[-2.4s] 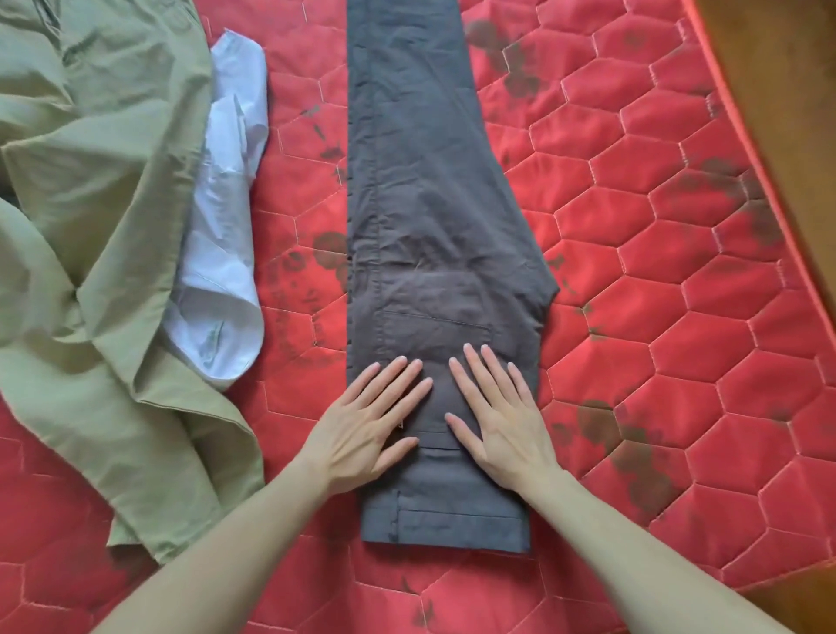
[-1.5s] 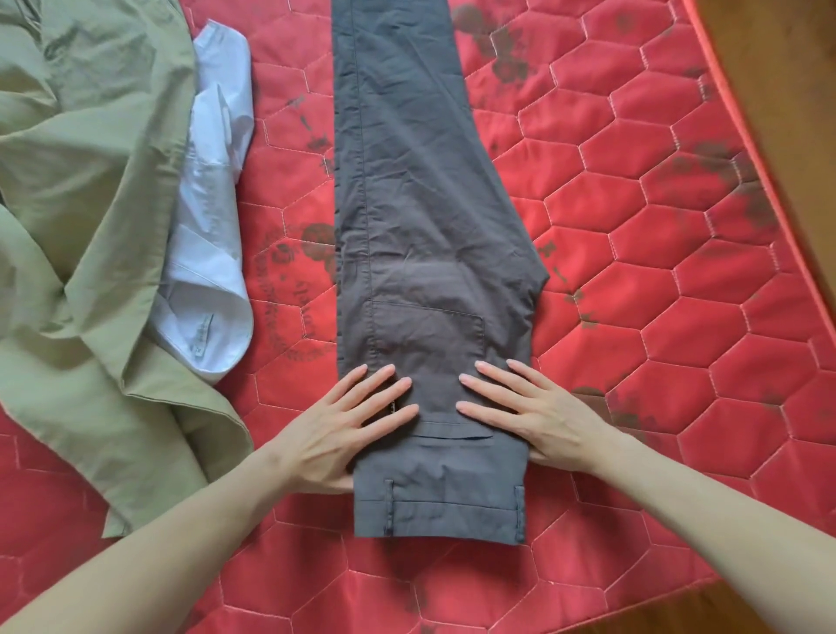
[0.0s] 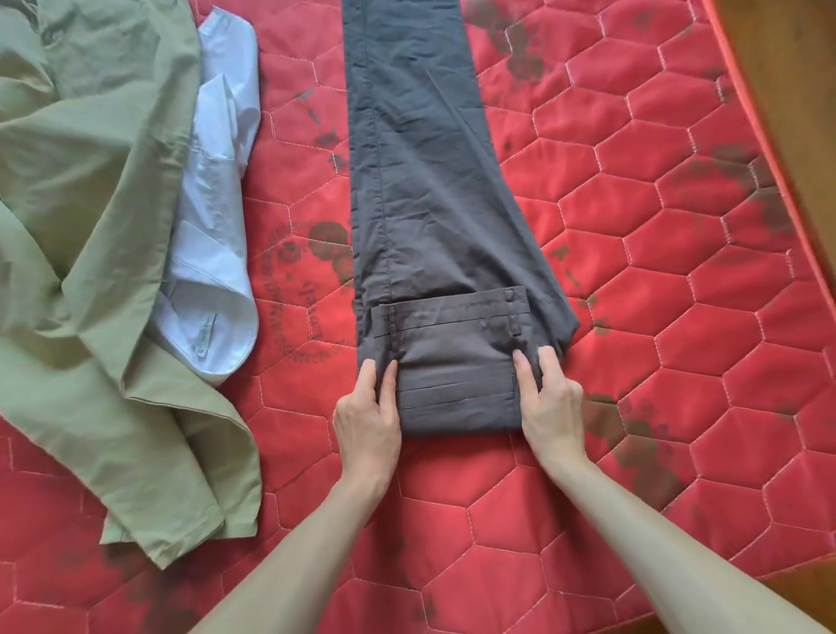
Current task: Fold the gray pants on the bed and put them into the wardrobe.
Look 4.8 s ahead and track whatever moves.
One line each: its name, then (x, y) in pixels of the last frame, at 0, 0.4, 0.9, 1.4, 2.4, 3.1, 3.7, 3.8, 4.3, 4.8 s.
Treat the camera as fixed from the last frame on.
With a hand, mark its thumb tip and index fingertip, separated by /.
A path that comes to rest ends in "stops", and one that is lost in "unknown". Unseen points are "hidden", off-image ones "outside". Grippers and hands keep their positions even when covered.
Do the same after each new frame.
gray pants: (444, 261) (441, 254) (439, 264) (442, 242) (435, 261) (424, 247) (422, 253) (421, 255) (423, 247) (447, 265)
left hand: (392, 363)/(382, 390) (391, 370)/(370, 349) (432, 437)/(418, 347) (406, 412)/(415, 369) (390, 356)/(394, 337) (394, 334)/(369, 291) (427, 418)/(422, 338) (416, 420)/(421, 341) (387, 395)/(424, 326) (377, 289)/(387, 312)
right hand: (519, 359)/(533, 373) (503, 357)/(523, 315) (470, 377)/(494, 316) (516, 434)/(498, 365) (538, 319)/(530, 323) (498, 299)/(507, 252) (493, 367)/(489, 305) (498, 388)/(492, 315) (539, 371)/(497, 326) (558, 269)/(557, 265)

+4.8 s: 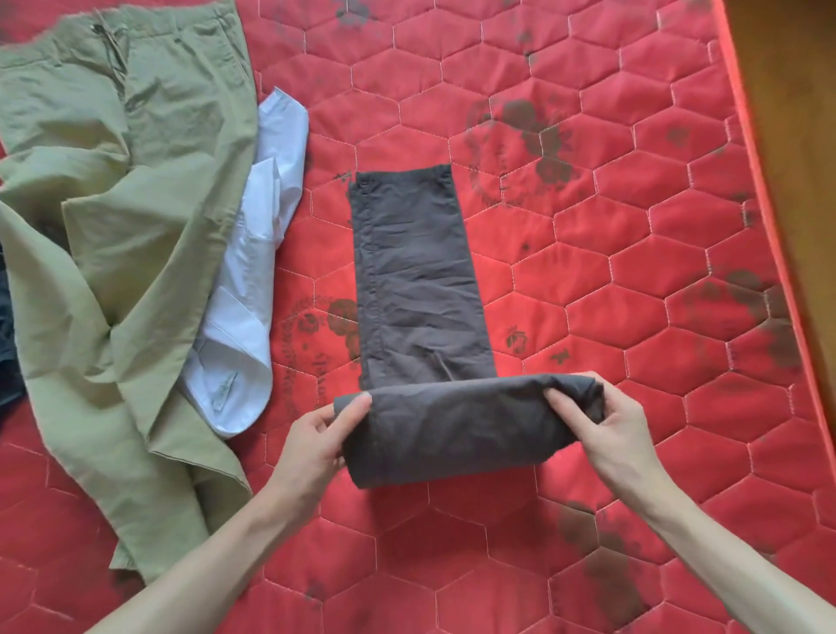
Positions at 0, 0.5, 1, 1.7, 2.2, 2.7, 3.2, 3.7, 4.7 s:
gray pants: (444, 379) (432, 361) (433, 361) (436, 361) (435, 404) (408, 363) (406, 358) (410, 357) (406, 314)
left hand: (375, 402)/(385, 411) (367, 380)/(359, 376) (411, 408)/(397, 359) (391, 468)/(417, 409) (381, 418)/(372, 407) (366, 377)/(347, 348) (389, 403)/(378, 357) (376, 441)/(384, 375) (361, 329)/(329, 310)
right hand: (546, 398)/(546, 395) (522, 331)/(517, 340) (460, 399)/(481, 351) (498, 466)/(469, 393) (509, 420)/(517, 402) (457, 316)/(480, 313) (452, 370)/(456, 325) (451, 399)/(458, 340) (469, 284)/(485, 276)

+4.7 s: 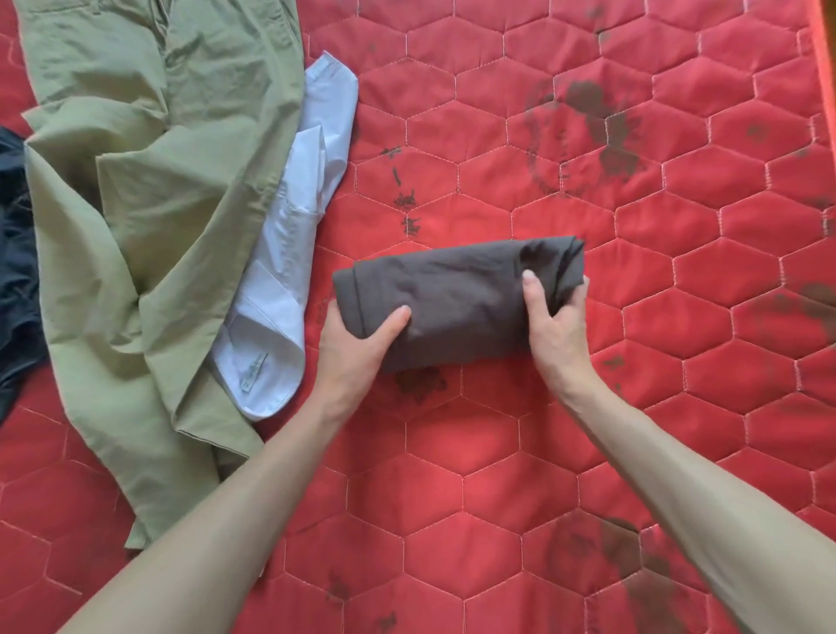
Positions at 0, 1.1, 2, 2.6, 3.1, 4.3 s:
gray pants: (457, 303) (427, 311) hidden hidden hidden hidden
left hand: (408, 316)/(373, 294) (403, 356)/(373, 315) unknown
right hand: (529, 276)/(545, 269) (475, 291)/(502, 272) unknown

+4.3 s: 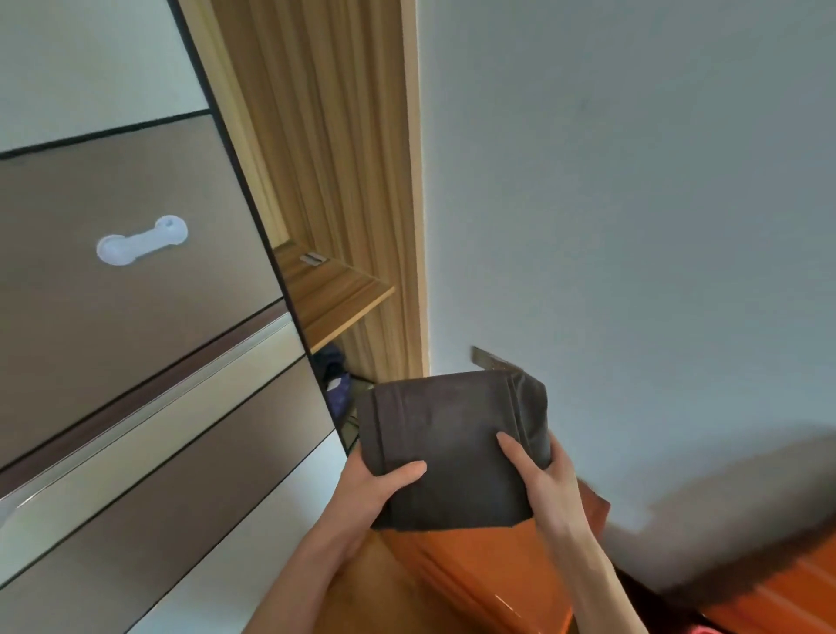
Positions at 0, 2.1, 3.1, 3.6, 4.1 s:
gray pants: (453, 448) (393, 290) (327, 319) (252, 360) (185, 386)
sliding wardrobe door: (150, 327) hidden hidden hidden outside
right hand: (499, 433)/(512, 419) (411, 282)/(425, 270) (346, 308)/(359, 293) (273, 345)/(289, 325) (207, 371)/(227, 344)

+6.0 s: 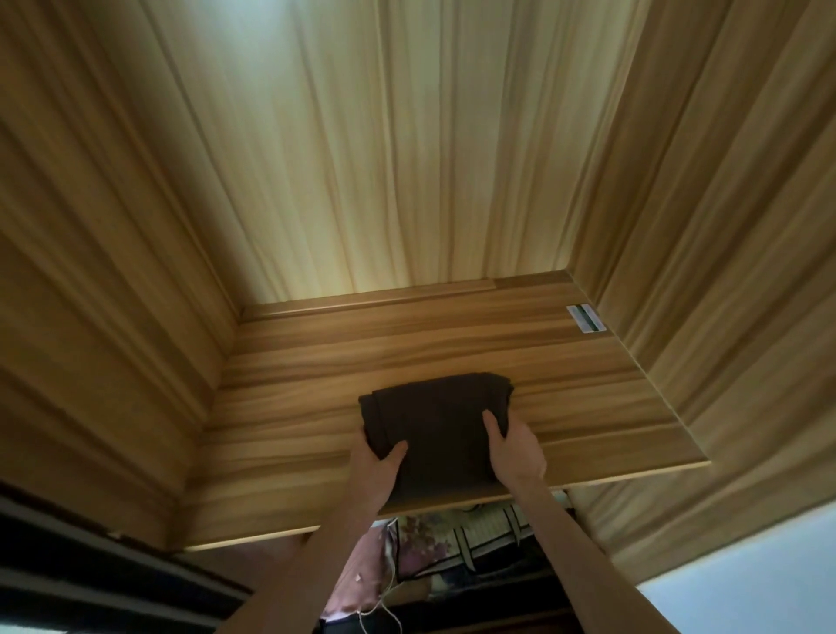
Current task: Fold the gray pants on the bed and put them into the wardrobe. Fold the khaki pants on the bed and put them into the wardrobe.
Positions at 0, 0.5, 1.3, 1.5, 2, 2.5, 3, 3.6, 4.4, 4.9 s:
gray pants: (438, 434) (441, 437) (438, 457) (438, 457) hidden hidden hidden hidden hidden hidden
left hand: (404, 443)/(381, 426) (405, 443)/(396, 414) outside/(89, 618) outside unknown
right hand: (490, 411)/(495, 416) (477, 423)/(491, 402) (217, 606)/(246, 522) outside unknown

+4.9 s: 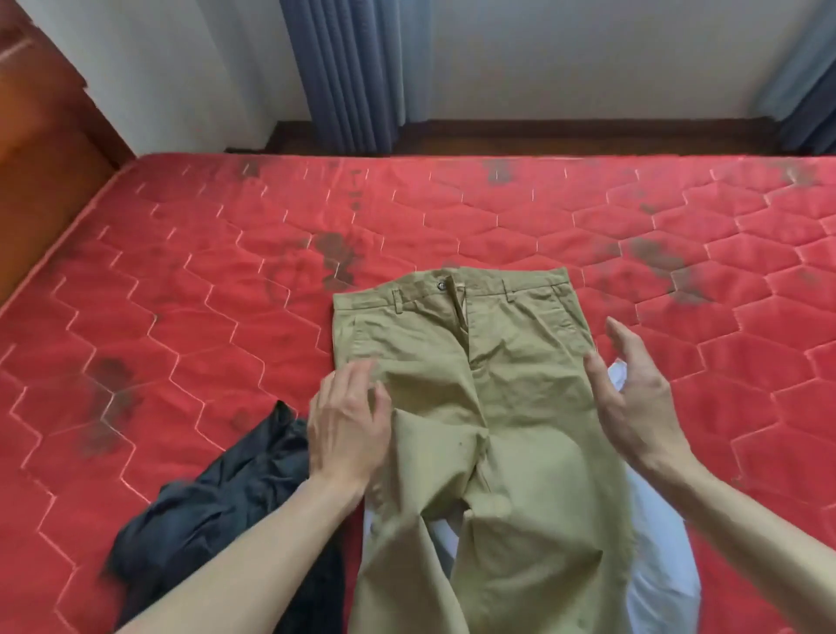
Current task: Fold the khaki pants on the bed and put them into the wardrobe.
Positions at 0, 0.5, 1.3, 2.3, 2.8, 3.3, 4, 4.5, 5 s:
left hand: (376, 384)/(372, 364) (361, 374)/(343, 348) outside unknown
right hand: (586, 355)/(606, 322) (560, 347)/(573, 342) unknown

